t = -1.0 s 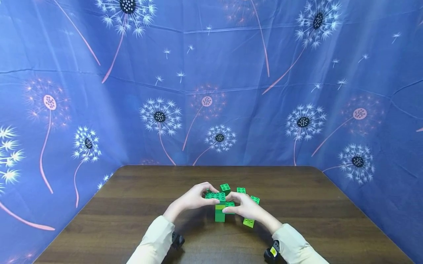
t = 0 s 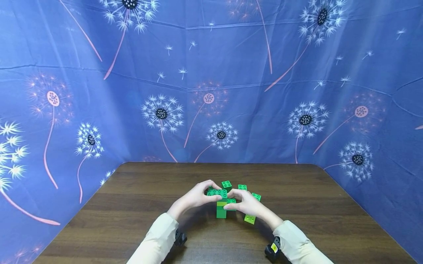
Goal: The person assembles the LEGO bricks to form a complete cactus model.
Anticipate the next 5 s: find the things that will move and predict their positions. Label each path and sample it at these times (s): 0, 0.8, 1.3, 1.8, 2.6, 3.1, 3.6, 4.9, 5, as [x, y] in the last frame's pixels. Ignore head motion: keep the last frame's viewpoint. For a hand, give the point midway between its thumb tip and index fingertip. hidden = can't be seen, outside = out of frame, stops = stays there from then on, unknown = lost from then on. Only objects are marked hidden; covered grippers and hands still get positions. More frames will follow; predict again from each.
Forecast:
right hand: [229, 205] [228, 205] [229, 204] [234, 206] [245, 211] [250, 214] [251, 215] [252, 222] [252, 223]

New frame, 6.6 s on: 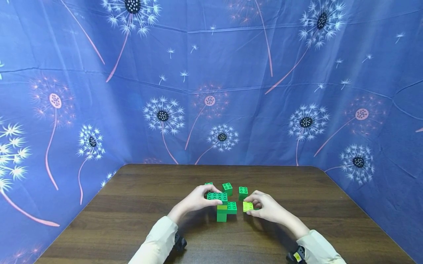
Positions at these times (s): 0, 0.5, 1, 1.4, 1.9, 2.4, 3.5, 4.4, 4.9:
flat lime green brick: [248, 206] [244, 202] [240, 201] [237, 202] stops
right hand: [250, 208] [247, 205] [243, 204] [240, 205] [239, 206] [239, 206] [238, 207] [239, 206] [241, 204]

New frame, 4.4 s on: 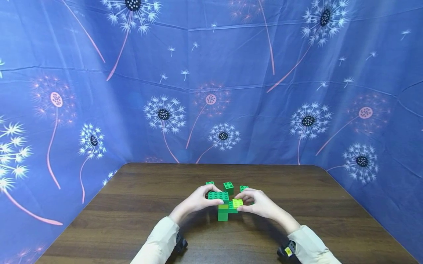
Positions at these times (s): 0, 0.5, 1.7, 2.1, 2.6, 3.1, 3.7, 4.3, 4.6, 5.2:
tall green 2x2 brick: hidden [256, 202] [256, 202] [256, 202] [257, 202] [257, 203] [256, 199] [254, 196] [253, 194] [251, 193]
right hand: [240, 206] [242, 203] [254, 197] [257, 198] [260, 201] [260, 203] [259, 199] [257, 195] [257, 193] [254, 192]

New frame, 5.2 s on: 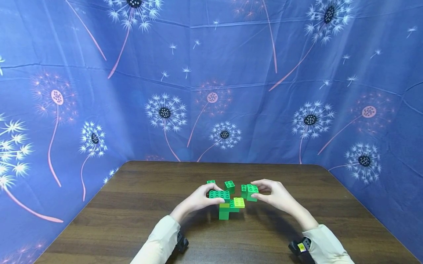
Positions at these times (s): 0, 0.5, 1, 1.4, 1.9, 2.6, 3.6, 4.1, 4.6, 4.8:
tall green 2x2 brick: [252, 192] [249, 193] [246, 195] stops
right hand: [256, 191] [253, 192] [250, 195] [249, 196] [247, 196] [246, 197] [251, 198] [256, 200] [255, 194] [254, 193]

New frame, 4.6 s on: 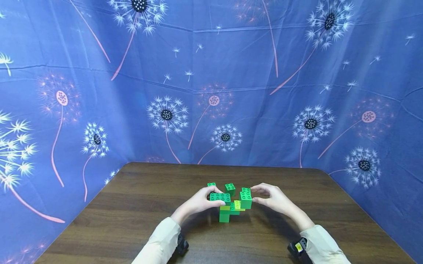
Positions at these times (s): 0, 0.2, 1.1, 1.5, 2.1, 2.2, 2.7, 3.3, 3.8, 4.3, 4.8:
right hand: [256, 197] [255, 195] [251, 192] [251, 192] [251, 194] [252, 195] [252, 195] [252, 195] [253, 190] [253, 186] [252, 183]

